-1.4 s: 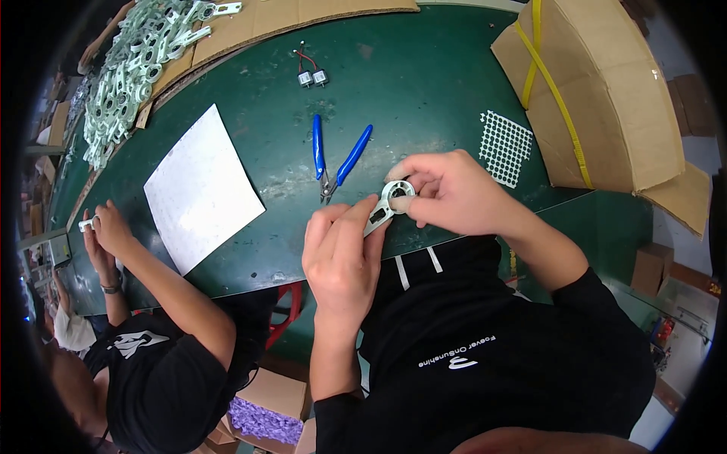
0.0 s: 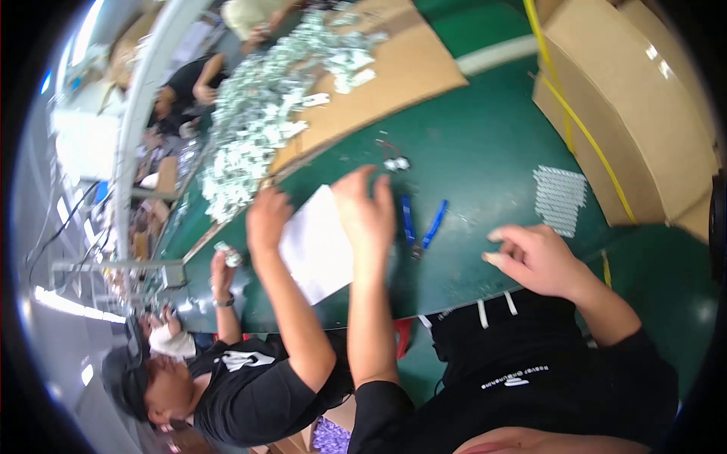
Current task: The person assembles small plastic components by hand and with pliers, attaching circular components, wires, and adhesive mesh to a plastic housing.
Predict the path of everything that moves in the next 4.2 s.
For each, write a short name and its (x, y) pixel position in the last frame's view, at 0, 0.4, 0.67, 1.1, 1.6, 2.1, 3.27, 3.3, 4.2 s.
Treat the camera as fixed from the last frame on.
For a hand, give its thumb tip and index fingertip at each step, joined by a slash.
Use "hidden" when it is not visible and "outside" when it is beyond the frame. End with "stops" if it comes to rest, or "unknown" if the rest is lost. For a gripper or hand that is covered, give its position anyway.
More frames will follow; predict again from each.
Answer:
left hand: (384, 179)/(373, 168) (400, 150)/(395, 147) (417, 150)/(410, 148) (396, 155)/(395, 154) (396, 192)/(391, 185) (397, 203)/(390, 196) (397, 202)/(388, 198) (397, 202)/(388, 198) (393, 208)/(383, 204)
right hand: (494, 259)/(498, 243) (488, 260)/(492, 245) (496, 252)/(498, 242) (461, 183)/(463, 162) (428, 174)/(424, 157) (424, 179)/(422, 166) (428, 196)/(418, 183) (428, 197)/(418, 184) (411, 202)/(410, 192)

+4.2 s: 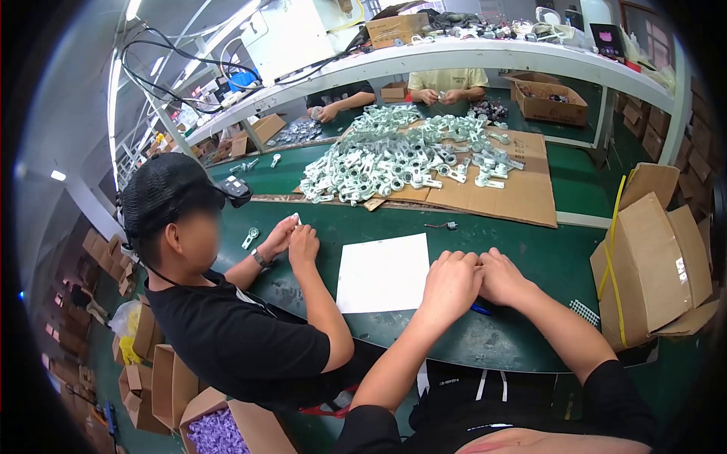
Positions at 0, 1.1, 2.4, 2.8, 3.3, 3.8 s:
blue-handled cutting pliers: (478, 308) (474, 297) (474, 289) stops
left hand: (481, 271)/(475, 265) (470, 285)/(464, 279) (427, 323)/(424, 321) (477, 380)/(467, 375) (488, 378)/(490, 372) (490, 412)/(490, 403)
right hand: (475, 283)/(478, 276) (480, 275)/(486, 263) (489, 269)/(493, 261) (502, 265)/(507, 257) (532, 274)/(539, 269) (540, 366)/(539, 354)

